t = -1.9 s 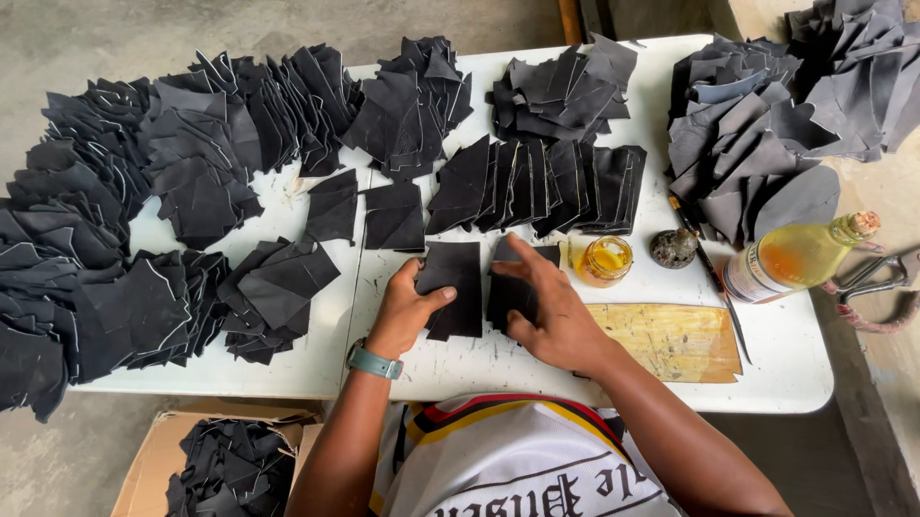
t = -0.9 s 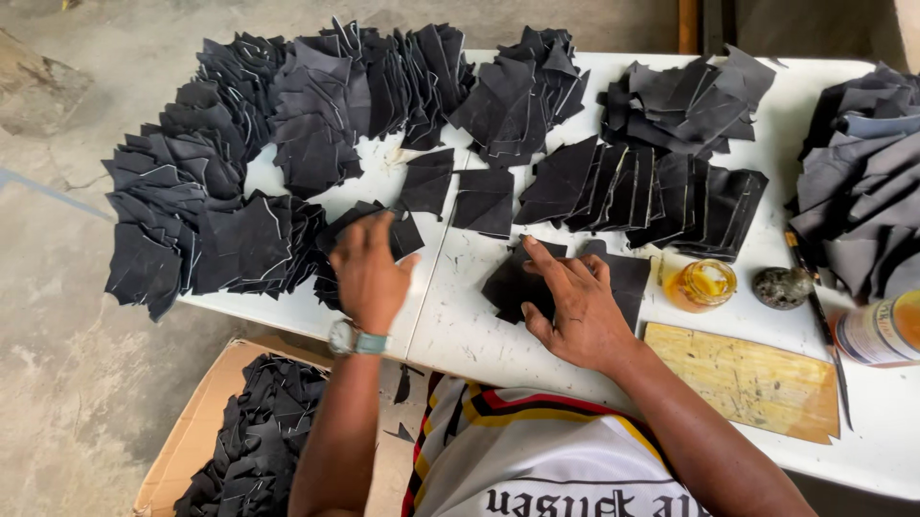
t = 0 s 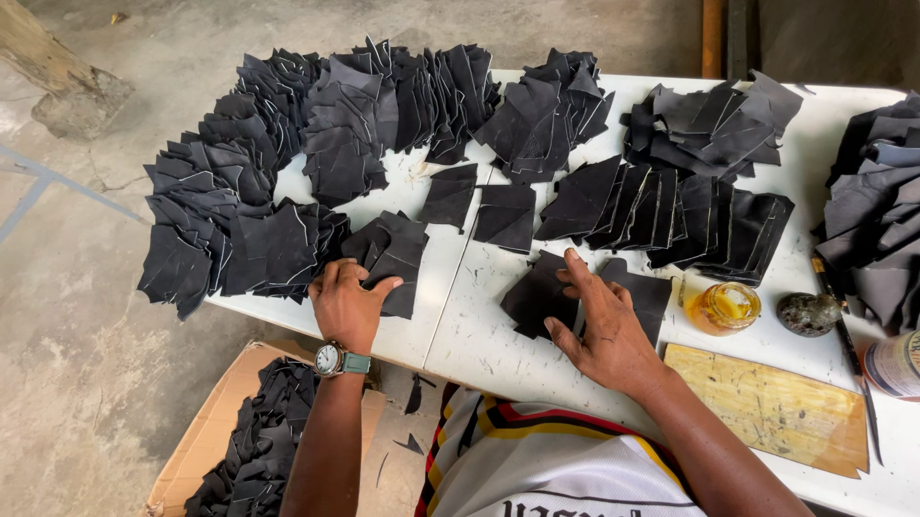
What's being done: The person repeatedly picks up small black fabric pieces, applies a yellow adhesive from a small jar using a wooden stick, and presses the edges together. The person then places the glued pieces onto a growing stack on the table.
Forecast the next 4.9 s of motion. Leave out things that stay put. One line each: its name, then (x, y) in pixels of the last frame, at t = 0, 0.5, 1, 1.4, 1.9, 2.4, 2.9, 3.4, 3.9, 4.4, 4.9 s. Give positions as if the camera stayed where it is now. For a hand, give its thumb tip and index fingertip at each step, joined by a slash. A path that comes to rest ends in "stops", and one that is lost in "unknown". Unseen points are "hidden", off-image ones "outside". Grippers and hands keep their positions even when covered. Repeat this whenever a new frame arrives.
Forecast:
small stack of black fabric pieces: (388, 258) (439, 287) (502, 330) (498, 332) (478, 309) (496, 300) (530, 360) (569, 335) (672, 324) (681, 335) (668, 336)
left hand: (400, 282)/(361, 272) (432, 286)/(418, 261) (469, 343)/(479, 319) (457, 337)/(471, 321) (488, 321)/(487, 297) (497, 304)/(495, 285) (491, 357)/(501, 353) (566, 344)/(572, 331) (654, 324)/(661, 310) (656, 326)/(666, 312) (645, 329)/(655, 314)
right hand: (543, 323)/(566, 241) (552, 323)/(584, 241) (523, 337)/(517, 268) (521, 354)/(513, 274) (535, 350)/(554, 265) (520, 364)/(549, 295) (732, 340)/(749, 298) (708, 335)/(716, 315) (789, 393)/(795, 337) (729, 405)/(726, 344) (714, 410)/(711, 348)

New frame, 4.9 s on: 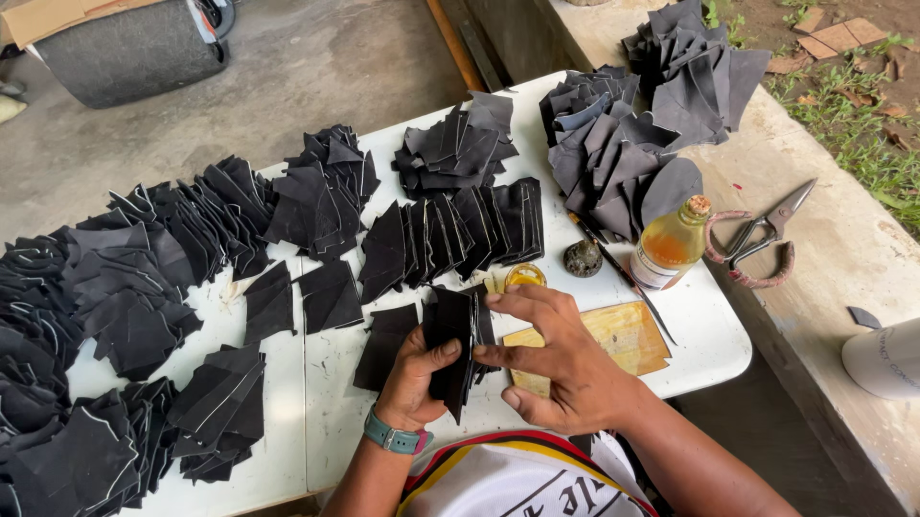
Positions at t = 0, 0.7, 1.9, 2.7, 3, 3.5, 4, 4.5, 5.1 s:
small stack of black fabric pieces: (451, 349) (454, 349) (441, 346) (433, 350) (437, 353) (425, 346) (438, 335) (438, 331) (428, 335)
left hand: (456, 343)/(461, 325) (455, 346)/(462, 330) (430, 330)/(440, 323) (431, 331)/(443, 321) (434, 332)/(446, 323) (420, 329)/(432, 315) (443, 353)/(444, 319) (445, 345)/(445, 317) (436, 349)/(428, 317)
right hand: (509, 392)/(480, 344) (495, 358)/(483, 287) (538, 299)/(525, 280) (479, 367)/(459, 312) (476, 371)/(456, 313) (522, 305)/(516, 269) (525, 316)/(522, 276) (508, 409)/(470, 354) (490, 409)/(467, 353)

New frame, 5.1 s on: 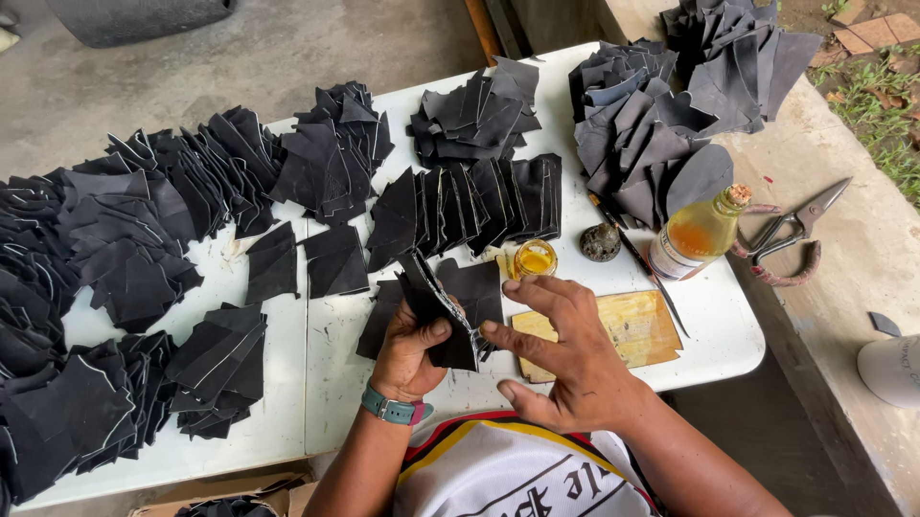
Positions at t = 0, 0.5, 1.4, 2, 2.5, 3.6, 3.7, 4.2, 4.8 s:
small stack of black fabric pieces: (438, 309) (443, 316) (435, 305) (428, 302) (435, 302) (446, 328) (446, 328) (445, 326) (438, 337)
left hand: (446, 324)/(439, 291) (444, 323)/(430, 294) (446, 326)/(440, 302) (442, 320)/(436, 300) (432, 307)/(439, 292) (430, 307)/(430, 323) (433, 307)/(434, 323) (429, 306)/(439, 313) (428, 309)/(449, 312)
right hand: (501, 387)/(482, 330) (481, 372)/(496, 286) (487, 382)/(482, 324) (497, 384)/(478, 338) (505, 395)/(490, 332) (499, 351)/(485, 275) (486, 351)/(477, 274) (487, 371)/(464, 308) (480, 365)/(464, 301)

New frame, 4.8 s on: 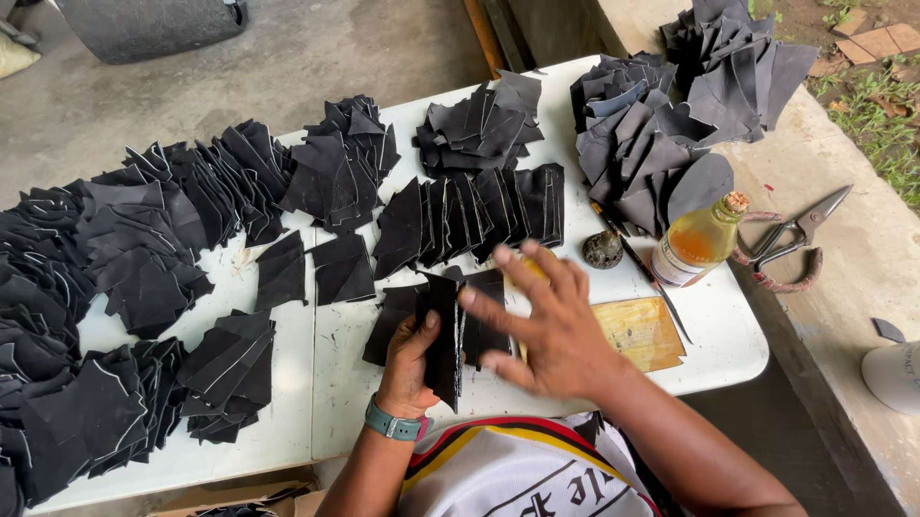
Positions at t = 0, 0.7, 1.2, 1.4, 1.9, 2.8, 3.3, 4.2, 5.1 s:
small stack of black fabric pieces: (441, 337) (443, 335) (442, 332) (434, 327) (321, 345) (335, 347) stops
small stack of black fabric pieces: hidden hidden hidden hidden (224, 351) (224, 351) (233, 350) (245, 351) (433, 387)
left hand: (431, 311)/(452, 314) (431, 310)/(450, 312) (428, 308)/(450, 304) (415, 305)/(437, 305) (302, 330)/(311, 324) (311, 326)/(291, 323) (233, 350)/(167, 345) (258, 362)/(221, 354) (436, 400)/(428, 383)
right hand: (482, 364)/(466, 301) (480, 391)/(462, 335) (485, 372)/(459, 320) (477, 440)/(450, 389) (478, 333)/(474, 252) (316, 342)/(288, 285) (358, 321)/(352, 262) (367, 318)/(369, 251) (458, 381)/(456, 293)

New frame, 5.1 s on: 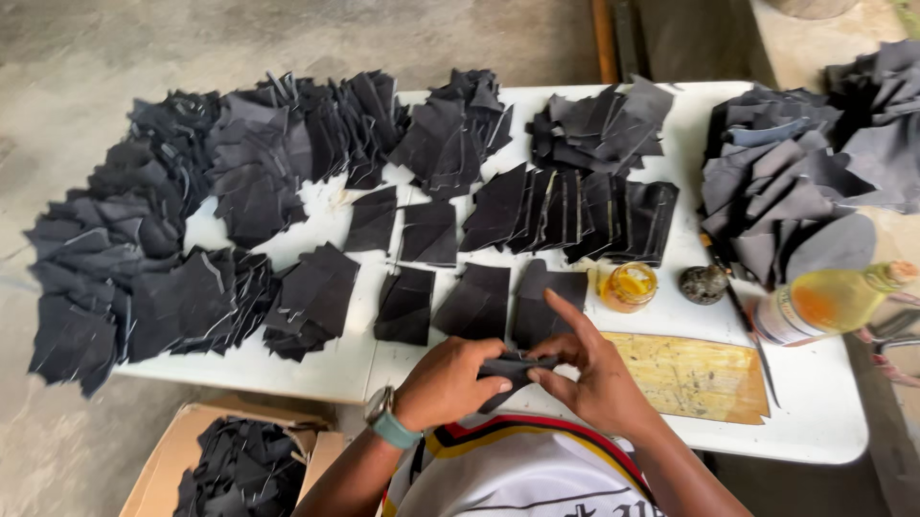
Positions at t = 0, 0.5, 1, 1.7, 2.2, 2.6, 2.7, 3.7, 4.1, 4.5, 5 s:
small stack of black fabric pieces: (510, 372) (534, 375) (522, 348) (558, 323) (529, 330) (529, 330) (527, 330) (532, 325) (534, 328) (532, 327) (530, 321)
left hand: (508, 385)/(502, 367) (502, 373)/(517, 363) (534, 338)/(546, 327) (567, 323)/(569, 305) (537, 307)/(554, 298) (533, 305)/(549, 300) (532, 302)/(542, 304) (532, 315)/(542, 304) (536, 318)/(546, 306) (535, 316)/(545, 304) (527, 309)/(536, 302)
right hand: (536, 374)/(555, 288) (623, 312)/(626, 285) (646, 316)/(646, 279) (585, 327)/(612, 262) (599, 355)/(605, 299) (584, 367)/(577, 313) (580, 386)/(567, 336) (649, 303)/(636, 287) (617, 345)/(618, 297) (586, 364)/(579, 309) (627, 304)/(629, 272)

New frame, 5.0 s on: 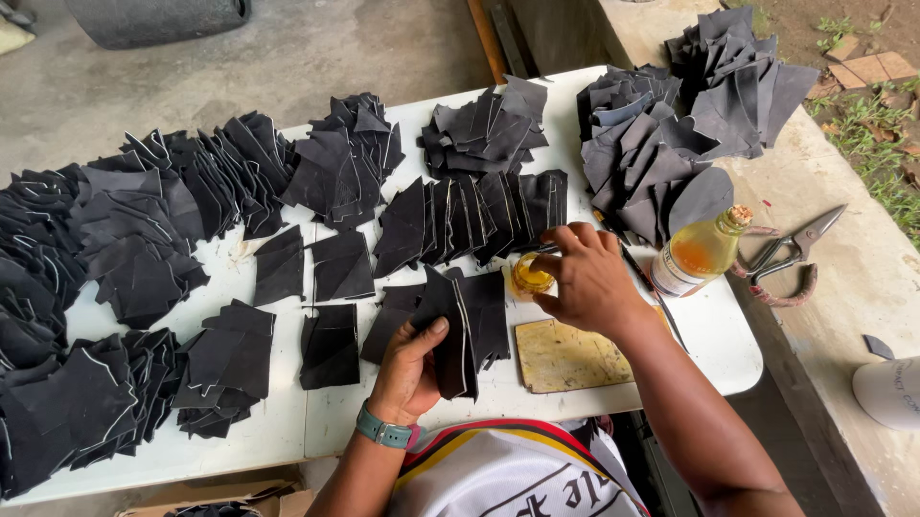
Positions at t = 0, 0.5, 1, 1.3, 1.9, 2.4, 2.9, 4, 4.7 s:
small stack of black fabric pieces: (447, 332) (455, 324) (464, 319) (454, 315) (442, 289) (432, 286) (428, 286) (435, 290) (426, 300)
left hand: (442, 321)/(450, 312) (439, 332)/(435, 333) (471, 327)/(477, 294) (461, 324)/(468, 292) (458, 318)/(456, 294) (446, 316)/(446, 298) (444, 318)/(439, 302) (446, 325)/(444, 306) (443, 328)/(440, 315)
right hand: (535, 293)/(530, 263) (552, 304)/(544, 271) (547, 372)/(513, 320) (524, 386)/(497, 349) (489, 356)/(503, 291) (490, 386)/(483, 335) (476, 395)/(471, 338) (479, 386)/(471, 330) (537, 296)/(534, 268)

